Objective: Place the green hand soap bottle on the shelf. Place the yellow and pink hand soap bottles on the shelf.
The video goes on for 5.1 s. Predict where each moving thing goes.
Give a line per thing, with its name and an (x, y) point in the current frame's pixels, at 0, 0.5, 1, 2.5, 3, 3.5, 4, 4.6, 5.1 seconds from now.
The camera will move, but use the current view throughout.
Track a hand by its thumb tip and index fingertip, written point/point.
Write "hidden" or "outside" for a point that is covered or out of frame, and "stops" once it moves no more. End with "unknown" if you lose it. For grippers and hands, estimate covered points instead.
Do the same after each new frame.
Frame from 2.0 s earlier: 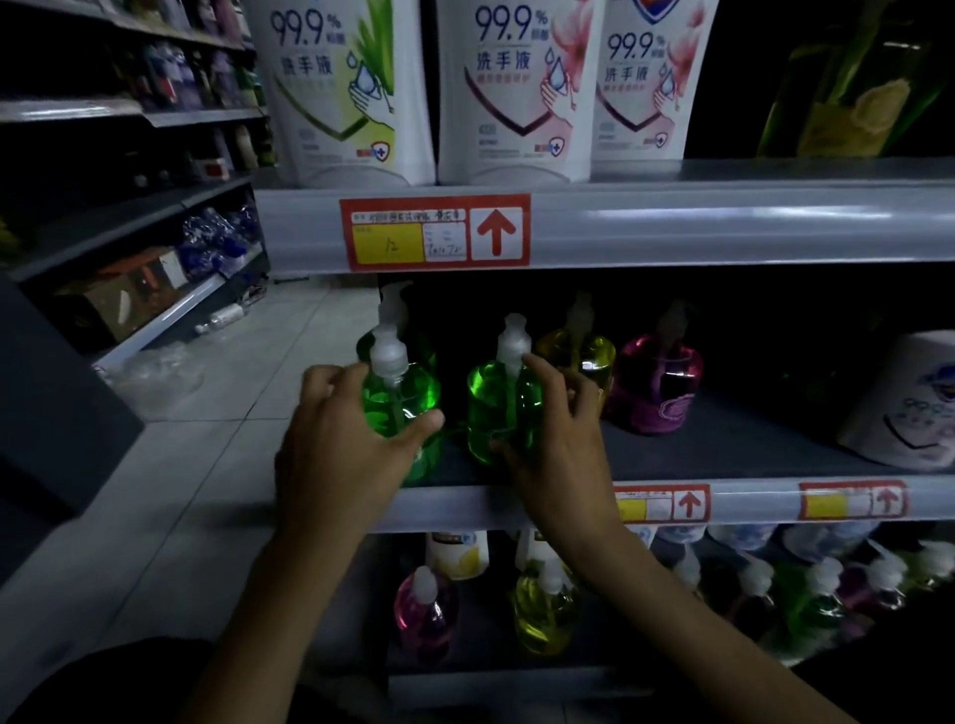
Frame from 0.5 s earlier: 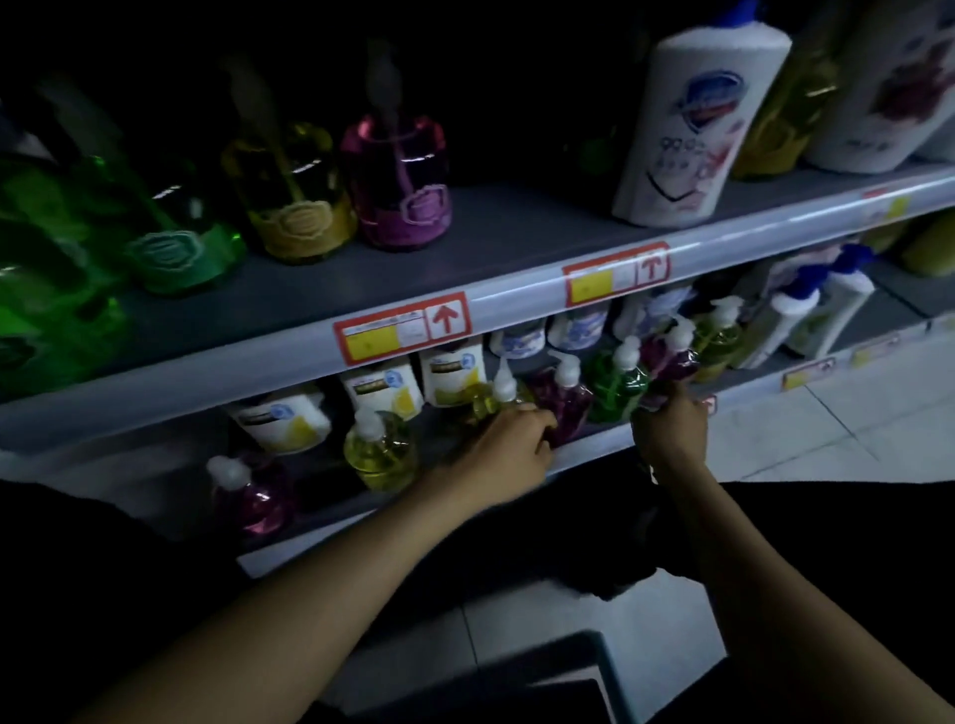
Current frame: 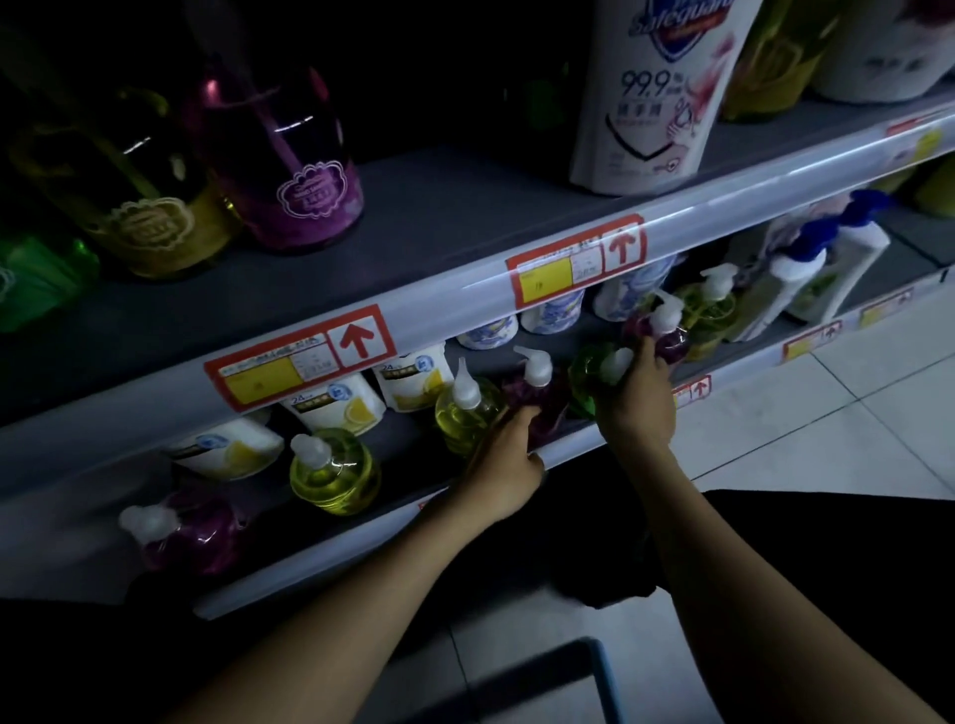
green hand soap pump bottle: (600, 379) (590, 447) (178, 402) outside outside outside stops
left hand: (535, 446)/(538, 399) (510, 500)/(524, 443) (142, 513)/(232, 318) outside outside outside unknown
right hand: (585, 377)/(634, 338) (577, 394)/(597, 374) (134, 102)/(143, 189) outside outside (280, 147)/(217, 116) unknown

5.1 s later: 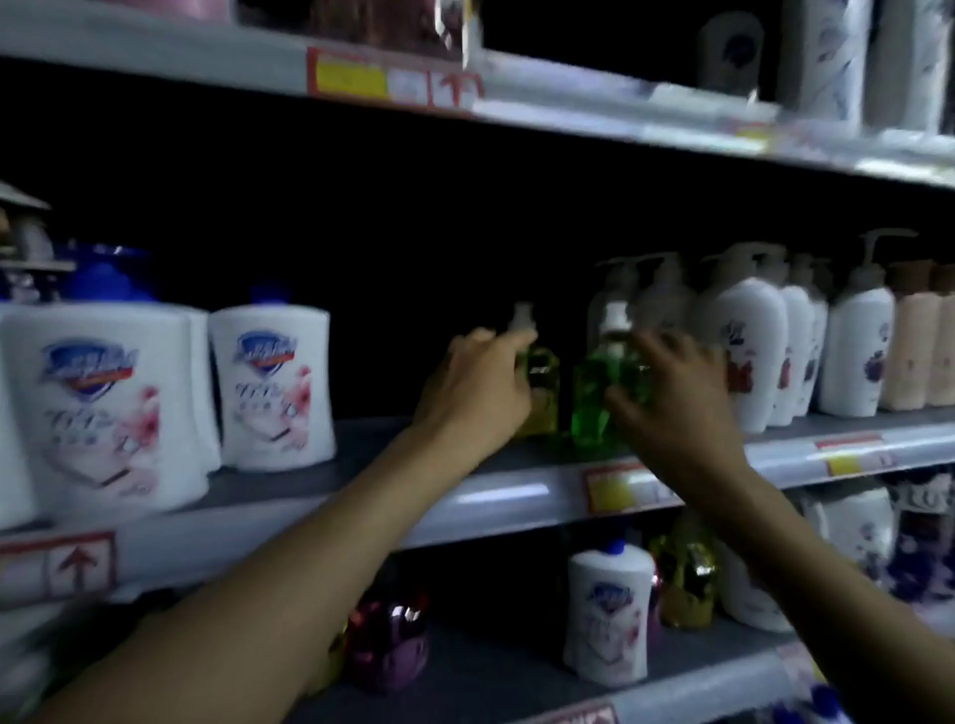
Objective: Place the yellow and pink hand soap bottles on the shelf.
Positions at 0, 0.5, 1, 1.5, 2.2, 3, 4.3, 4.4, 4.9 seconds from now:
yellow hand soap pump bottle: (328, 657) (310, 626) (338, 670) (409, 680) (526, 396) (544, 396) hidden hidden (539, 397)
yellow hand soap pump bottle: (530, 388) (512, 379) stops
green hand soap pump bottle: (609, 396) (626, 386) (626, 386) (626, 386) (626, 386) (652, 371) (325, 671) (313, 679) (304, 639)
left hand: (517, 365)/(533, 320) (293, 654)/(294, 618) (310, 694)/(324, 615) unknown
right hand: (607, 380)/(612, 335) (341, 714)/(309, 627) (360, 692)/(341, 615) outside/(422, 697) (544, 403)/(563, 340) (621, 397)/(678, 311) (316, 683)/(329, 605) (315, 707)/(330, 616) (297, 693)/(281, 607)

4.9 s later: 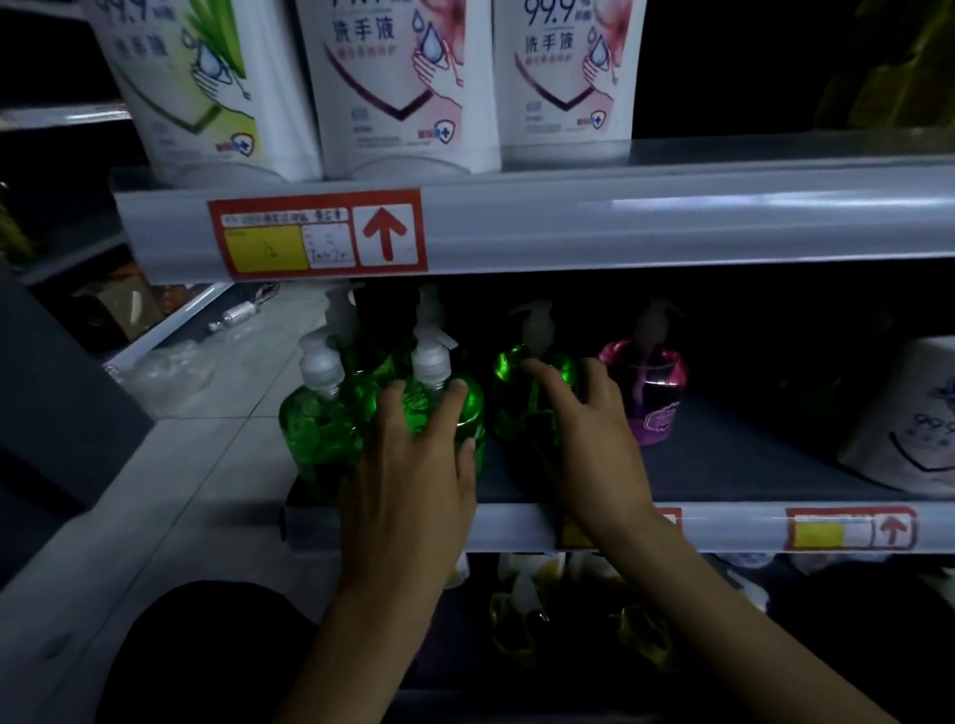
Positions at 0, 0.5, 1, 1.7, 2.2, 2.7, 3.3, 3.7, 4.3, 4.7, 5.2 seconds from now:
white Safeguard bottle with pink flower: (910, 418) (910, 418) (910, 418) outside outside outside outside stops
left hand: (471, 441)/(459, 376) (477, 445)/(475, 384) (848, 402)/(839, 356) (865, 427)/outside outside outside outside unknown
right hand: (541, 438)/(525, 358) (549, 422)/(534, 356) outside outside outside (672, 1)/outside (688, 62)/outside unknown

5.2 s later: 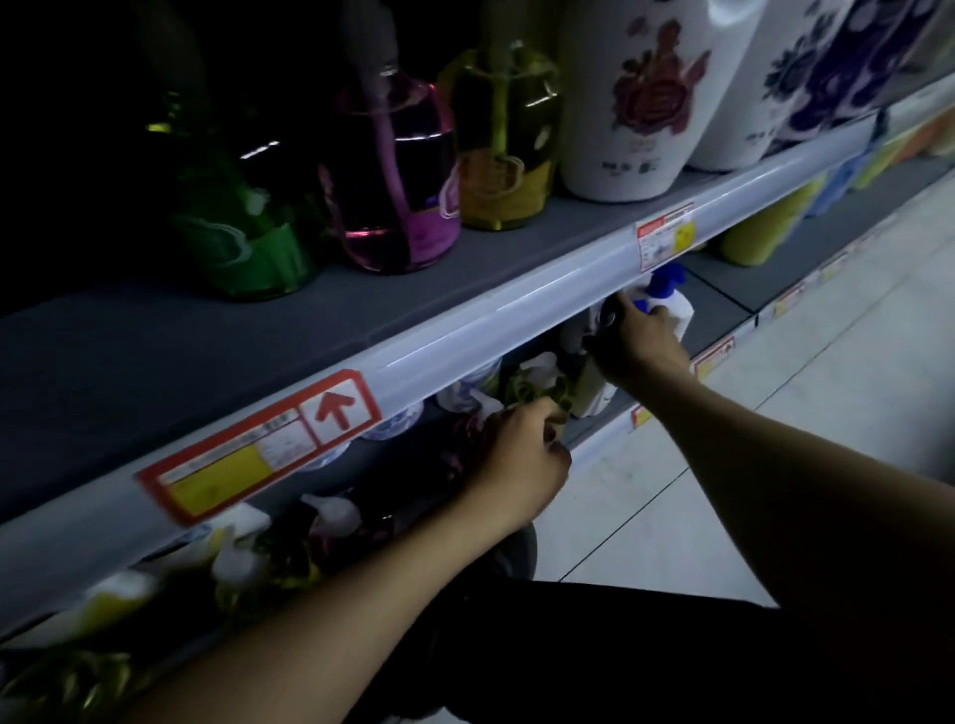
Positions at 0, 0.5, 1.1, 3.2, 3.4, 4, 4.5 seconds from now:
white Safeguard bottle with green aloe: (600, 373) (625, 392) (643, 629) hidden hidden hidden hidden
left hand: (553, 447)/(567, 428) (576, 464)/(552, 379) (500, 607)/(519, 604) unknown
right hand: (592, 340)/(605, 308) (612, 365)/(617, 342) (575, 578)/(555, 563) unknown

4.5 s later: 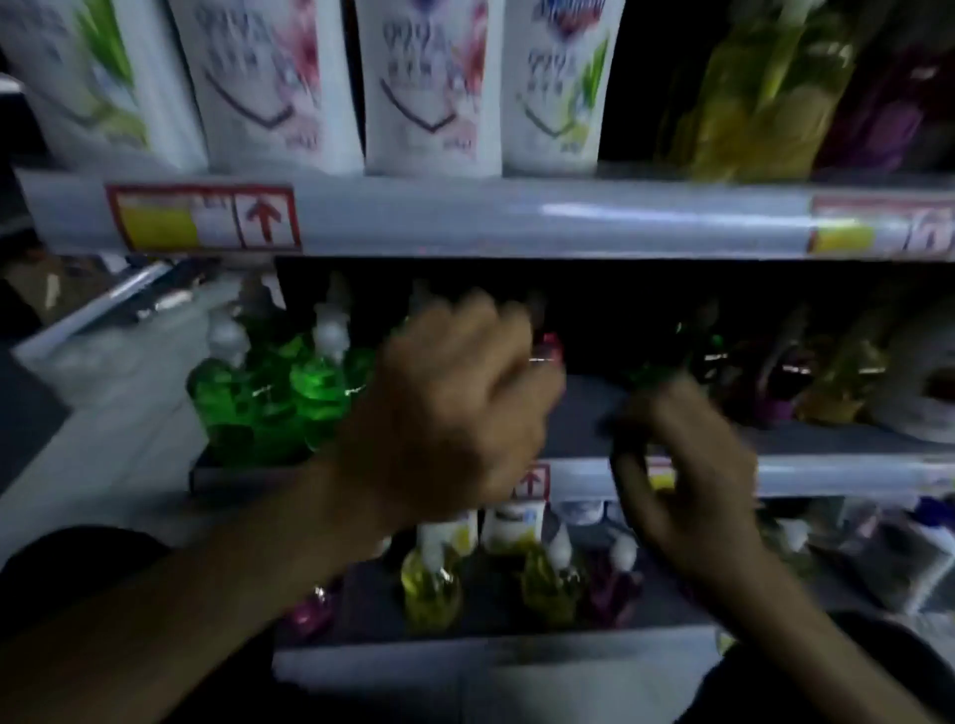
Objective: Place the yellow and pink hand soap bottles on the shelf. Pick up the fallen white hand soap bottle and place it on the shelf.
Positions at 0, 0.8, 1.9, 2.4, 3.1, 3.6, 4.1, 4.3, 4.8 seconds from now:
pink hand soap pump bottle: (613, 590) (622, 571) (625, 595) (584, 510) (633, 419) (599, 374) (600, 366) (606, 369) (598, 360)
pink hand soap pump bottle: (546, 355) (546, 355) (546, 355) (546, 355) (546, 355) (530, 371) stops
left hand: (531, 375)/(521, 382) (459, 566)/(463, 527) (568, 647)/(580, 560) (612, 581)/(615, 500) (548, 414)/(568, 350) (533, 383)/(548, 329) (519, 381)/(544, 319) (526, 385)/(553, 323) (516, 379)/(545, 319)
right hand: (622, 437)/(607, 443) (547, 567)/(565, 556) (648, 575)/(640, 569) (651, 459)/(647, 411) (595, 424)/(617, 385) (597, 391)/(626, 347) (594, 391)/(619, 332) (612, 382)/(637, 335) (599, 385)/(591, 326)

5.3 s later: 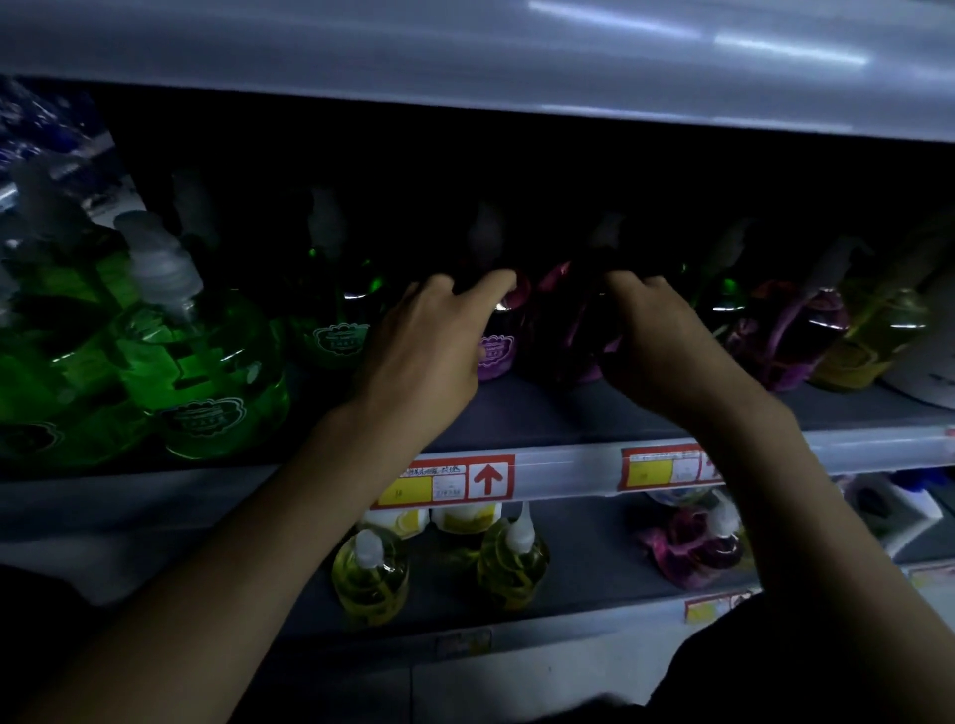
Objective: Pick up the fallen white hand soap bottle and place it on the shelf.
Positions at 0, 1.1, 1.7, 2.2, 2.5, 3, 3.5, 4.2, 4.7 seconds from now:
pink hand soap pump bottle: (579, 321) (609, 353) (595, 368) (613, 360) (581, 341) (582, 308) stops
pink hand soap pump bottle: (485, 325) (481, 355) (481, 351) (484, 349) (484, 333) (475, 315) stops
green hand soap pump bottle: (710, 306) (710, 306) (710, 306) (710, 306) (710, 306) (710, 306) (730, 335) (562, 369) (353, 370)
left hand: (474, 345)/(505, 268) (483, 396)/(513, 318) (486, 392)/(511, 315) (486, 389)/(515, 312) (484, 364)/(518, 287) (521, 330)/(546, 280) (686, 343)/(708, 298) (541, 399)/(533, 275) (356, 403)/(317, 288)
right hand: (597, 356)/(586, 276) (645, 390)/(608, 330) (587, 421)/(572, 328) (604, 417)/(589, 320) (597, 385)/(585, 290) (751, 317)/(768, 276) (777, 349)/(774, 291) (573, 448)/(604, 343) (367, 400)/(409, 302)

